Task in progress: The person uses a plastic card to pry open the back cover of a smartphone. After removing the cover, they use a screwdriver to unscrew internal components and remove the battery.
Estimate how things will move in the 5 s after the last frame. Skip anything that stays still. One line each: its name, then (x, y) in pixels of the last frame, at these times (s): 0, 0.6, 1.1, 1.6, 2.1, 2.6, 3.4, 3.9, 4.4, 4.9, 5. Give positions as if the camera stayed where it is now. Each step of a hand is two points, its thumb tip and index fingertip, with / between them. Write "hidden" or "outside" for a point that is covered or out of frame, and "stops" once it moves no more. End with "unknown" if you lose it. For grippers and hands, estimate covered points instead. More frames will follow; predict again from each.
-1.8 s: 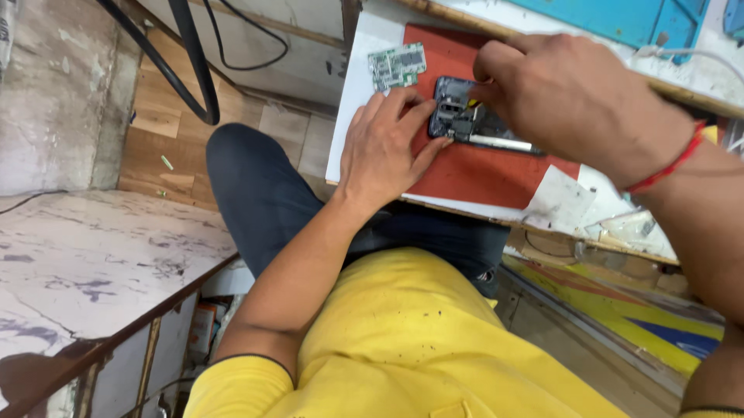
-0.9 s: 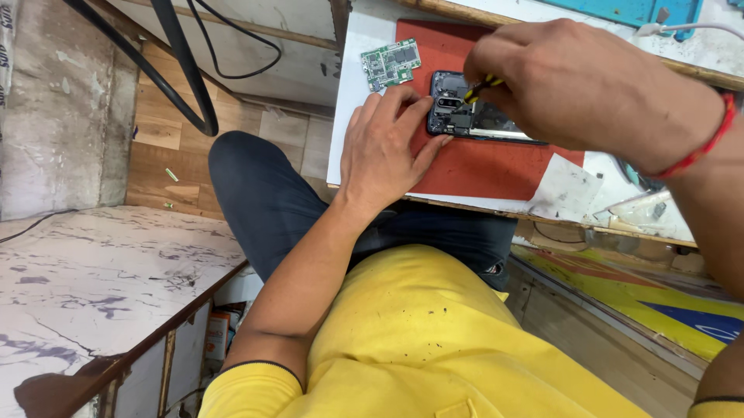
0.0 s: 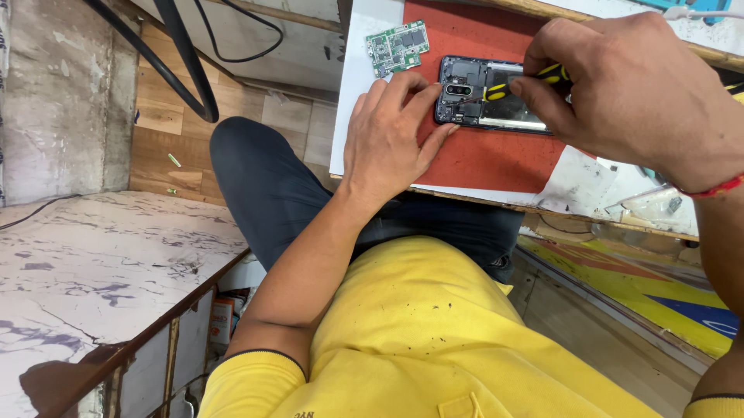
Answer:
yellow and black screwdriver: (529, 81) (528, 79) (489, 87) (499, 71) (511, 65) (541, 79) (539, 96) (606, 90) (511, 92) (494, 95) (479, 97)
left hand: (450, 131)/(437, 89) (451, 130)/(436, 88) (451, 130)/(436, 88) (451, 130)/(439, 86) (451, 128)/(438, 87) (453, 130)/(440, 86) (453, 102)/(445, 95) unknown
right hand: (524, 89)/(544, 65) (526, 85)/(546, 65) (502, 99)/(512, 75) (493, 80)/(509, 55) (501, 77)/(513, 47) (557, 67)/(573, 57) (563, 91)/(580, 90) (619, 80)/(670, 66) (506, 94)/(572, 82) (475, 105)/(530, 92) (466, 107)/(508, 87)

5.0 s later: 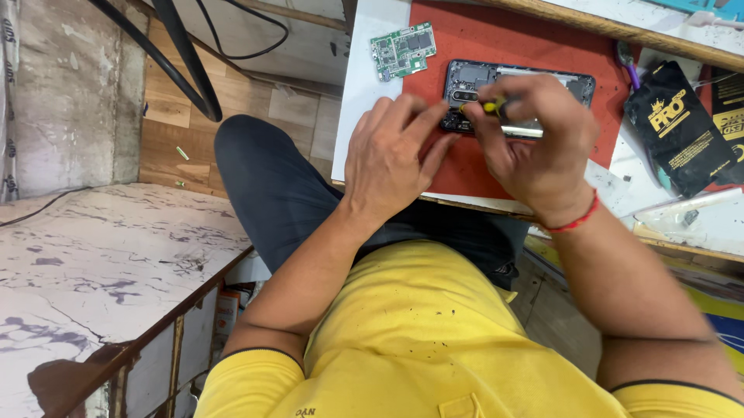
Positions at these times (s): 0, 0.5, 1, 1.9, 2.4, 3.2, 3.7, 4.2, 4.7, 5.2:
yellow and black screwdriver: (488, 107) (493, 67) (483, 68) (479, 91) (471, 92) (490, 82) (488, 86) (526, 99) (574, 95) (584, 84)
left hand: (449, 139)/(445, 101) (496, 87)/(494, 47) (481, 95)/(487, 53) (471, 100)/(480, 61) (465, 100)/(463, 73) (462, 139)/(441, 111) (462, 141)/(441, 113) (461, 144)/(440, 116) (454, 101)/(447, 94) outside
right hand: (474, 115)/(519, 99) (503, 102)/(519, 52) (496, 102)/(498, 59) (485, 97)/(487, 65) (460, 115)/(484, 71) (482, 101)/(483, 76) (481, 103)/(491, 66) (531, 91)/(547, 89) (584, 90)/(602, 94) (594, 91)/(642, 89)

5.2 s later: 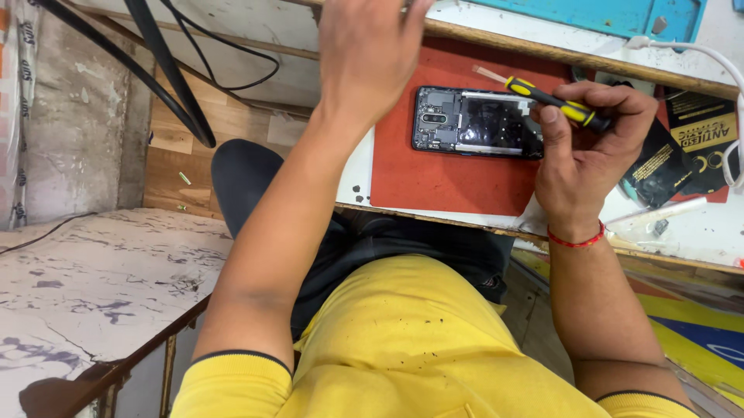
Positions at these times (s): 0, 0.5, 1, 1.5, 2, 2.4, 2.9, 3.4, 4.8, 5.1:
yellow and black screwdriver: (544, 99) (505, 133) (525, 140) (500, 148) (484, 136) (486, 125) (481, 128) (484, 126) (531, 142) (527, 157)
left hand: (422, 12)/(412, 2) (425, 155)/(416, 132) (427, 155)/(419, 136) (427, 157)/(418, 137) (428, 155)/(419, 135) (428, 157)/(419, 135) (427, 158)/(419, 136) stops
right hand: (554, 104)/(595, 101) (493, 128)/(558, 124) (519, 132)/(575, 138) (484, 144)/(531, 143) (505, 145)/(511, 131) (492, 133)/(494, 114) (481, 131)/(495, 113) (487, 134)/(492, 122) (539, 136)/(563, 131) (545, 156)/(566, 154)

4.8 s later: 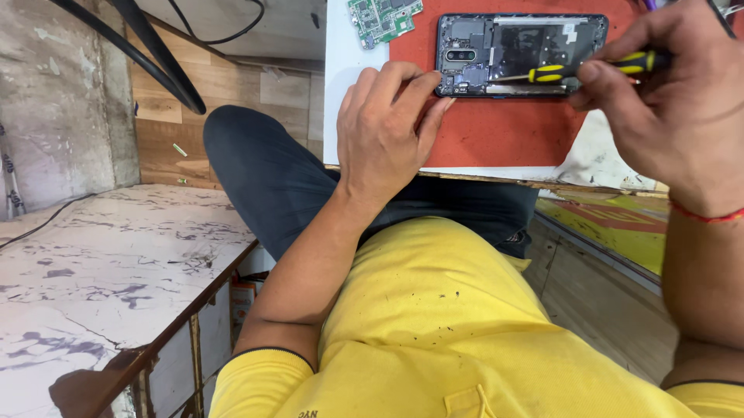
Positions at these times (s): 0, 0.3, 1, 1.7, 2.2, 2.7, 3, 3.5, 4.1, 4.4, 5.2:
yellow and black screwdriver: (578, 71) (565, 91) (568, 81) (608, 3) (586, 68) (575, 81) (569, 89) (557, 103) (537, 93) (560, 90) (560, 79)
smartphone with exposed internals: (521, 56) (521, 56) (521, 56) (519, 70) (528, 68) (537, 43) (461, 68) (465, 61) (472, 63) (475, 53) (485, 34)
left hand: (449, 103)/(438, 77) (448, 103)/(436, 79) (449, 104)/(436, 74) (449, 118)/(488, 30) (468, 77)/(483, 57) (438, 53)/outside (465, 88)/(473, 57) (458, 89)/(478, 27) (468, 97)/(481, 22) (470, 105)/(480, 7) (475, 95)/outside
right hand: (589, 63)/(620, 53) (587, 88)/(613, 84) (584, 83)/(619, 74) (570, 97)/(617, 29) (594, 88)/(589, 88) (569, 103)/(600, 82) (509, 153)/(517, 127) (573, 112)/(586, 102) (542, 100)/(562, 99) (561, 105)/(592, 89) (562, 87)/(575, 76)

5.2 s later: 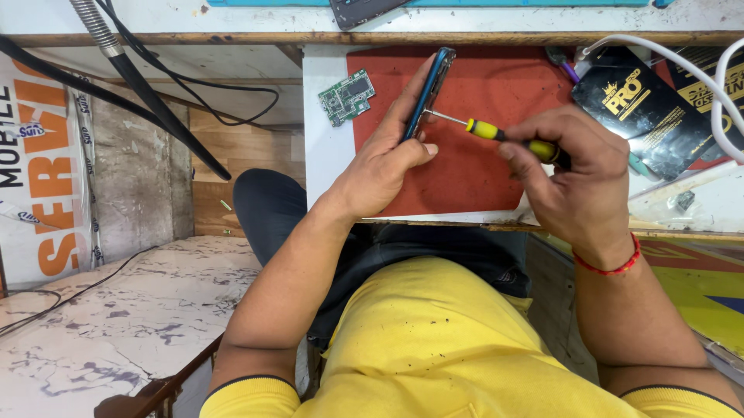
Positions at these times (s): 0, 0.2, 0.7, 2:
yellow and black screwdriver: (502, 135) (503, 141) (502, 150) (577, 138)
smartphone with exposed internals: (424, 107) (428, 108) (436, 114) (430, 122)
left hand: (429, 154)/(434, 62) (433, 155)/(437, 65) (438, 158)/(441, 66) (393, 99)/(432, 82)
right hand: (505, 141)/(514, 131) (502, 143)/(517, 132) (492, 161)/(502, 137) (579, 159)/(596, 152)

